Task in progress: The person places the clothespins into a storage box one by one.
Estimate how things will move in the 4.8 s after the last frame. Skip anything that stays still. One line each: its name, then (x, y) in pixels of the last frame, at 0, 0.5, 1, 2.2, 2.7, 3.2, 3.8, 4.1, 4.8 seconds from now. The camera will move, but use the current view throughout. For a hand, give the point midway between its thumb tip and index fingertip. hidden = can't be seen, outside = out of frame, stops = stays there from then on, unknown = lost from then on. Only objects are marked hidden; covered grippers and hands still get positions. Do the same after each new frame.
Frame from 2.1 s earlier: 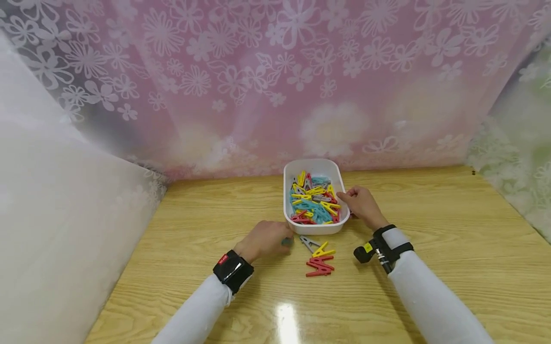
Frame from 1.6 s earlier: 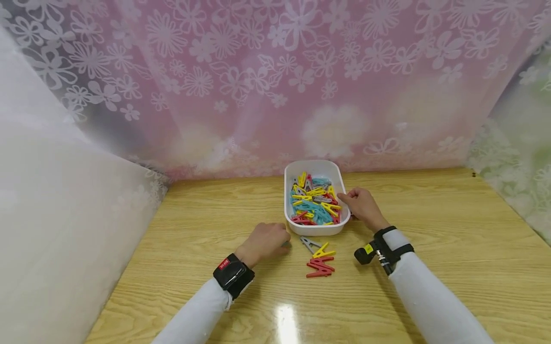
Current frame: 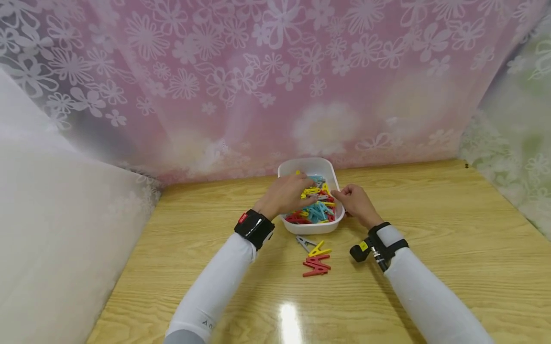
gray clothespin: (304, 243) (305, 245) hidden hidden hidden (300, 189) hidden hidden hidden
left hand: (319, 197) (314, 248) (311, 251) (308, 241) (311, 200) (308, 189) (325, 248) (329, 248) (324, 246)

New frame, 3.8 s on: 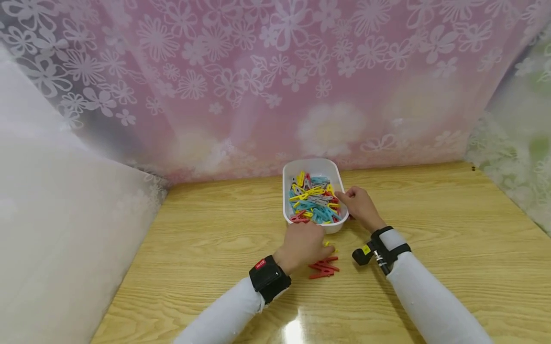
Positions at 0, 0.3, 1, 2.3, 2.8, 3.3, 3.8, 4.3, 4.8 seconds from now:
red clothespin: (327, 263) (327, 263) (327, 263) (327, 263) (327, 263) (331, 255) (334, 247) hidden hidden
left hand: (329, 248) (333, 249) (328, 246) (321, 181) (336, 251) (336, 265) (336, 256) (330, 218) (327, 189)

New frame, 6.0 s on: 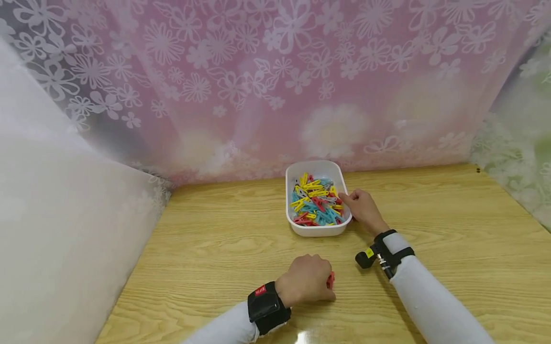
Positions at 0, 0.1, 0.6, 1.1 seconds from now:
red clothespin: (331, 280) (331, 280) (328, 258) hidden
left hand: (330, 292) (328, 291) (321, 266) unknown

